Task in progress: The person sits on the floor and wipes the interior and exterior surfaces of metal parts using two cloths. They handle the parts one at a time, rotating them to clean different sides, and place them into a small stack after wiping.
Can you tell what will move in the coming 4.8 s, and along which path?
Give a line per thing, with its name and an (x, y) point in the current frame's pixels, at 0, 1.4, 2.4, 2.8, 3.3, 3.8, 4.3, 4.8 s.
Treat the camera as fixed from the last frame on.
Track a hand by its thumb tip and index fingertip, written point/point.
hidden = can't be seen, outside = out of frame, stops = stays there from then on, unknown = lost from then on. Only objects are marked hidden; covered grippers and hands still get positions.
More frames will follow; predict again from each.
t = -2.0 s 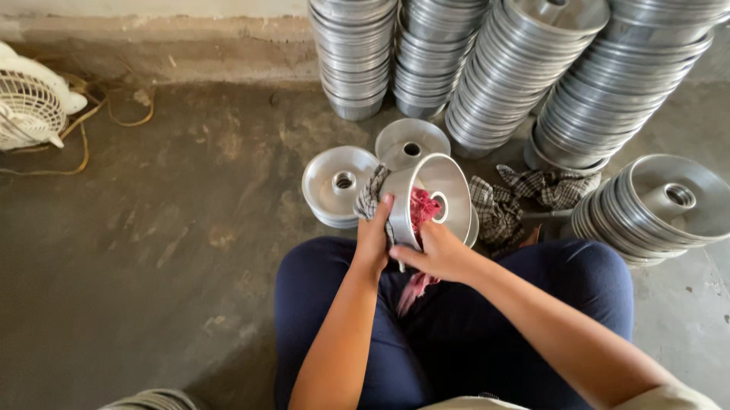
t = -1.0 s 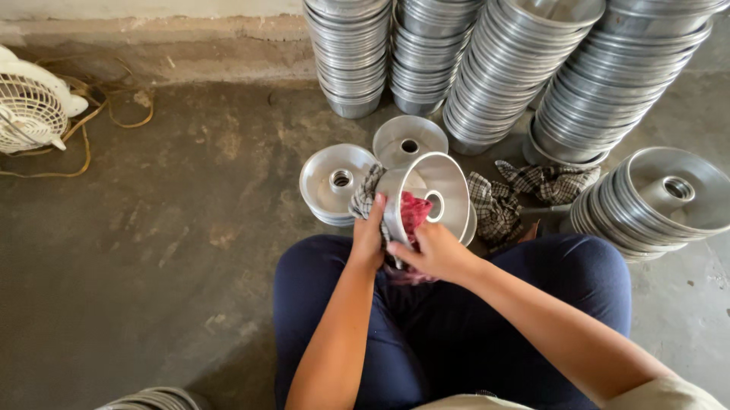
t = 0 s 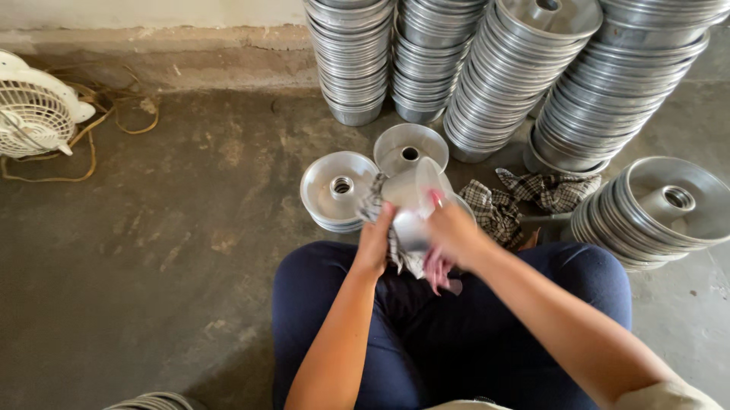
aluminum tube cake pan: (420, 205) (429, 218) (454, 222) (426, 201) (429, 211) (448, 215) (414, 188) (448, 219)
red patterned cloth: (437, 253) (453, 214) (470, 277) (446, 243) (433, 246) (518, 173) (443, 225) (453, 178)
black and white checkered cloth: (374, 205) (382, 206) (395, 209) (375, 201) (371, 196) (388, 225) (397, 239) (426, 234)
left hand: (391, 208)/(396, 198) (400, 211)/(398, 193) (439, 238)/(409, 178) (418, 213)/(388, 174) (384, 198)/(383, 188) (388, 201)/(401, 196) (384, 200)/(401, 194) (449, 242)/(447, 233)
right hand: (408, 214)/(413, 215) (427, 251)/(422, 239) (457, 211)/(443, 214) (467, 195)/(437, 198) (430, 276)/(435, 263) (497, 171)/(490, 174) (422, 240)/(420, 223) (448, 160)/(438, 166)

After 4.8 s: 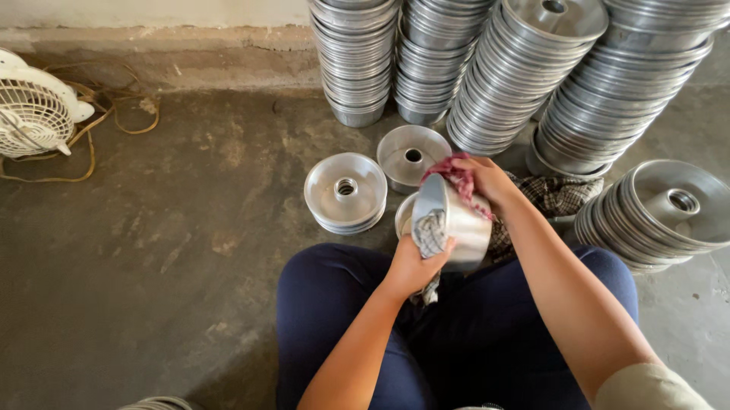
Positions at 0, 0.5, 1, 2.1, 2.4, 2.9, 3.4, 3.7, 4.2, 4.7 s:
aluminum tube cake pan: (452, 221) (431, 208) (428, 204) (406, 198) (438, 202) (678, 149) (677, 196) stops
red patterned cloth: (456, 179) (463, 200) (470, 192) (455, 199) (501, 209) (626, 223) (624, 222) (459, 198) (389, 180) (384, 184)
black and white checkered cloth: (429, 236) (400, 221) (407, 221) (416, 228) (456, 243) (396, 205) (393, 205) (313, 179) (294, 186) (291, 184)
left hand: (452, 244)/(450, 235) (422, 220)/(422, 217) (431, 223)/(432, 219) (437, 242)/(429, 229) (460, 260)/(461, 227) (416, 211)/(408, 201) (412, 207)/(402, 193) (334, 181)/(320, 177) (304, 195)/(287, 188) (310, 196)/(284, 189)
right hand: (451, 161)/(441, 166) (441, 204)/(439, 215) (439, 205)/(457, 197) (426, 225)/(442, 203) (477, 211)/(486, 204) (681, 195)/(686, 192) (666, 195)/(662, 196) (460, 166)/(460, 164) (373, 189)/(392, 177) (371, 191)/(389, 182)

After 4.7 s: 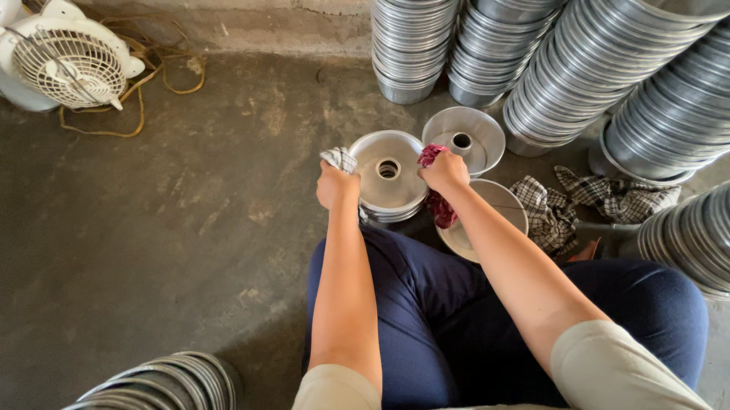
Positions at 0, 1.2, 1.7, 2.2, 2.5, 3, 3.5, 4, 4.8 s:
aluminum tube cake pan: (388, 170) (494, 169) (496, 170) (502, 171) (485, 173) (499, 206) (471, 173) (496, 197) (494, 182)
red patterned cloth: (433, 169) (540, 185) (540, 185) (532, 231) (556, 189) (524, 190) (483, 233) (480, 217) (533, 154)
black and white checkered cloth: (338, 161) (386, 160) (387, 157) (442, 190) (426, 177) (462, 183) (428, 172) (434, 172) (452, 185)
left hand: (356, 174)/(330, 165) (407, 160)/(400, 156) (402, 164)/(396, 159) (429, 164)/(439, 165) (441, 170)/(439, 161) (500, 222)/(480, 156) (474, 187)/(458, 158) (451, 184)/(449, 165) (488, 208)/(460, 154)
right hand: (419, 175)/(439, 167) (530, 199)/(536, 181) (530, 199)/(538, 180) (534, 194)/(535, 190) (540, 181)/(549, 181) (489, 209)/(484, 187) (499, 198)/(479, 202) (448, 260)/(448, 224) (521, 146)/(493, 149)

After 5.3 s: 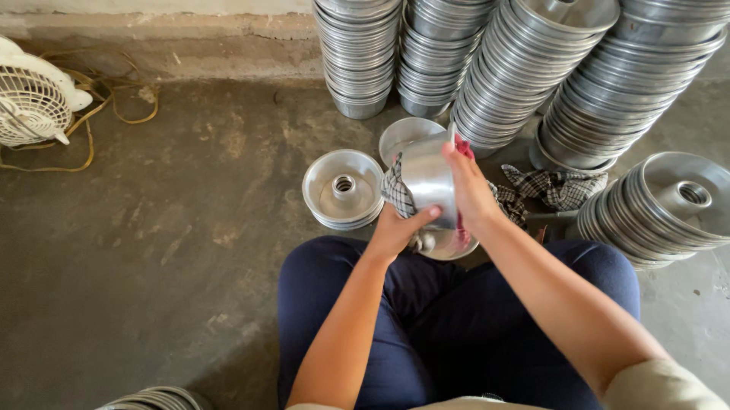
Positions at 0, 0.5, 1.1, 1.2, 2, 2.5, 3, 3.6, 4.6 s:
aluminum tube cake pan: (431, 182) (423, 184) (426, 184) (423, 189) (428, 199) (427, 203) (431, 208) (436, 204) (417, 196)
red patterned cloth: (463, 154) (458, 236) (466, 148) (462, 150) (424, 204) (426, 210) (435, 213) (445, 209) (435, 226)
black and white checkered cloth: (397, 190) (389, 191) (394, 195) (390, 195) (375, 182) (374, 185) (384, 187) (390, 193) (376, 179)
left hand: (433, 211)/(413, 169) (421, 203)/(405, 169) (426, 208)/(407, 173) (418, 199)/(396, 170) (374, 181)/(395, 183) (383, 184)/(392, 182) (396, 189)/(396, 186) (410, 193)/(406, 183) (402, 194)/(393, 177)
right hand: (449, 153)/(430, 158) (448, 151)/(435, 164) (442, 153)/(429, 166) (436, 156)/(422, 171) (389, 247)/(406, 237) (390, 252)/(400, 236) (393, 252)/(399, 235) (410, 232)/(410, 225) (407, 230)/(398, 219)

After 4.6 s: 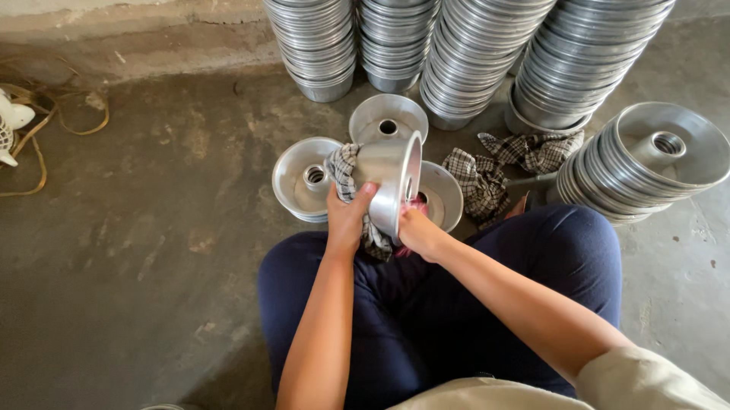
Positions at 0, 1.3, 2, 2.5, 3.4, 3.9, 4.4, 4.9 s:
aluminum tube cake pan: (390, 184) (390, 161) (397, 186) (415, 188) (396, 181) (392, 187) stops
red patterned cloth: (413, 212) (405, 207) (440, 186) (486, 141) (476, 41) (384, 172) (401, 148) (391, 157)
black and white checkered cloth: (344, 173) (322, 170) (347, 167) (357, 206) (346, 181) (351, 179) (368, 185) (367, 190)
left hand: (373, 185)/(362, 168) (346, 173)/(336, 163) (352, 167)/(355, 164) (350, 177)/(360, 164) (360, 173)/(362, 168) (370, 187)/(365, 173) (385, 186)/(381, 170) (378, 183)/(373, 168)
right hand: (385, 220)/(375, 209) (409, 196)/(395, 191) (422, 223)/(427, 211) (471, 139)/(465, 140) (460, 58)/(464, 32) (371, 201)/(363, 171) (404, 168)/(411, 149) (395, 173)/(395, 142)

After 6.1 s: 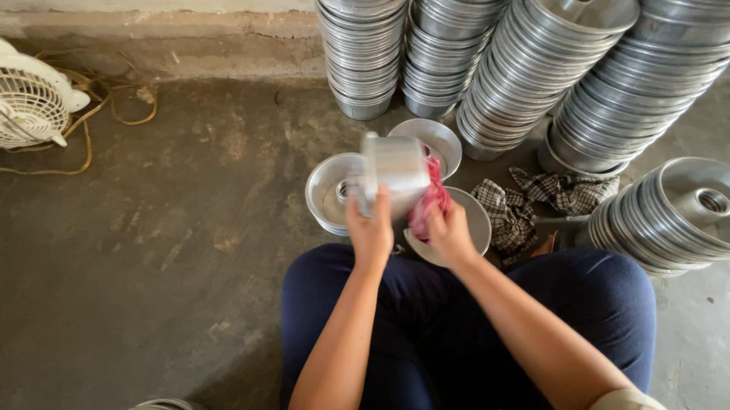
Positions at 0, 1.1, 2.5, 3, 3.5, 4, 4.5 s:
aluminum tube cake pan: (396, 174) (544, 146) (662, 210) hidden hidden hidden hidden
aluminum tube cake pan: (342, 190) (342, 190) (340, 193) (338, 196) (340, 188) (369, 164) (443, 178)
red patterned cloth: (430, 205) (553, 223) (387, 194) (385, 215) (388, 202) (429, 181) (488, 191)
black and white checkered cloth: (358, 190) (369, 190) (291, 191) (288, 189) (292, 186) (296, 174) (379, 211)
left hand: (382, 186)/(376, 179) (359, 182)/(339, 181) (308, 198)/(278, 191) (295, 196)/(280, 192) (314, 197)/(287, 193) (316, 169)/(294, 171) (370, 186)/(370, 185)
right hand: (432, 205)/(418, 206) (589, 180)/(578, 178) (372, 194)/(390, 195) (372, 204)/(385, 194) (376, 191)/(389, 185) (411, 171)/(416, 163) (482, 204)/(488, 182)

